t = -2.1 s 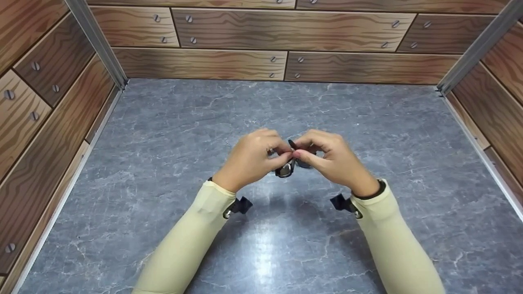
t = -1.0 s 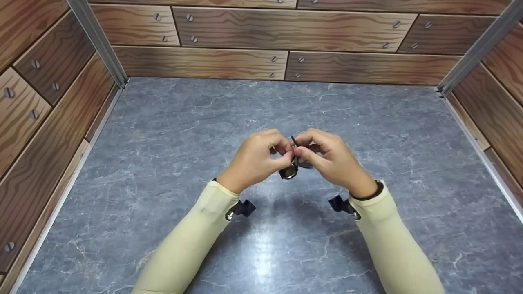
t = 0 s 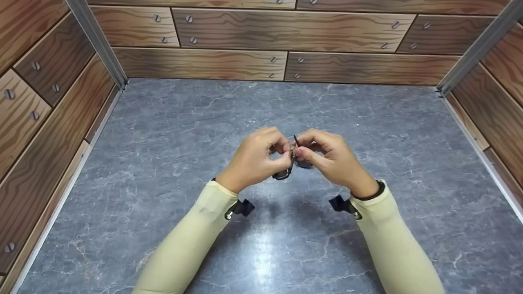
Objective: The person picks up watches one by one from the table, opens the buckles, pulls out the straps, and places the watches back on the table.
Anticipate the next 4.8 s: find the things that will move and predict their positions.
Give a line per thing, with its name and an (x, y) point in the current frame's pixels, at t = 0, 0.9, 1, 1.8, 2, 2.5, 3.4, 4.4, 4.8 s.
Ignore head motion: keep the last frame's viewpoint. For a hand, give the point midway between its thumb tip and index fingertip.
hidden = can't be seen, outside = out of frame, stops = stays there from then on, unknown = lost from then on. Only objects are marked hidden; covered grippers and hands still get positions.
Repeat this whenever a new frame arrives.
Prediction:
black slim-strap watch: (286, 167) (285, 169) (286, 167) (288, 156) (288, 157) (288, 153) stops
left hand: (293, 158) (295, 157) (294, 156) (305, 154) (306, 155) (301, 148) (301, 147) (309, 148) (306, 146)

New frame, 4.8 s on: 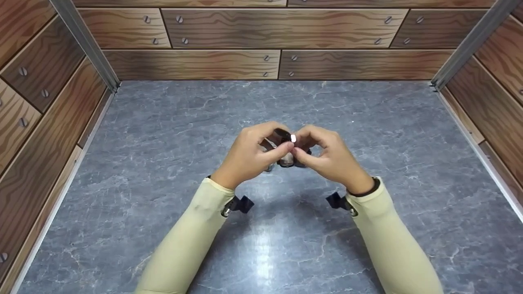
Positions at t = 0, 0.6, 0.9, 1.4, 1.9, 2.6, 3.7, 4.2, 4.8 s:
black slim-strap watch: (285, 152) (286, 151) (288, 151) (289, 153) (290, 153) (288, 154) (262, 156) (242, 163) (237, 166)
left hand: (299, 146) (300, 142) (297, 140) (300, 142) (298, 140) (293, 136) (270, 138) (244, 143) (240, 149)
right hand: (298, 152) (298, 148) (299, 148) (301, 145) (301, 142) (306, 141) (281, 139) (258, 142) (254, 144)

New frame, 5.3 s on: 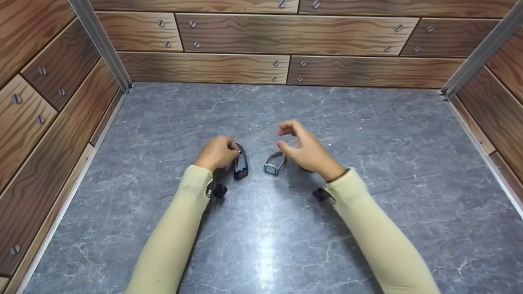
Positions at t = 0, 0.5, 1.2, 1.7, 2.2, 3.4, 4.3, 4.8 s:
light blue watch: (275, 164) (275, 164) (275, 164) (275, 164) (275, 164) (274, 163) (278, 132) (291, 134)
left hand: (247, 157) (242, 149) (265, 131) (271, 145) (275, 164) (277, 171) (278, 148) (288, 151)
right hand: (285, 140) (321, 131) (325, 133) (321, 143) (312, 155) (307, 156) (312, 148) (314, 141)

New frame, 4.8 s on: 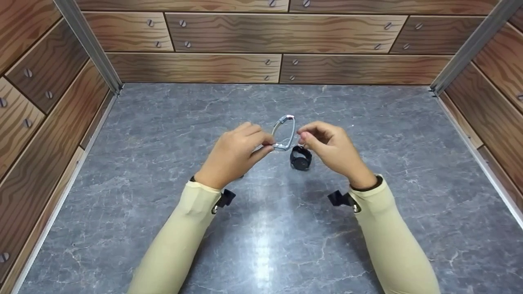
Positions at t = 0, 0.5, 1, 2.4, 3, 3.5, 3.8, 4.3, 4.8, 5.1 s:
light blue watch: (284, 133) (290, 142) (287, 146) (280, 147) (279, 144) stops
right hand: (307, 139) (306, 142) (302, 148) (292, 151) (291, 148) stops

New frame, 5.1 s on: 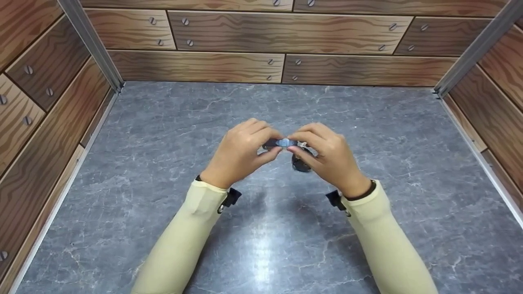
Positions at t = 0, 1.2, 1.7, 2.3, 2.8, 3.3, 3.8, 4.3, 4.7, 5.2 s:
light blue watch: (284, 144) (286, 146) (289, 149) (287, 148) (287, 146) (285, 150) (286, 150) (287, 147) (285, 155) (284, 154)
left hand: (288, 147) (291, 150) (291, 152) (289, 151) (286, 149) (292, 154) (290, 155) (288, 154) (295, 158) (293, 158)

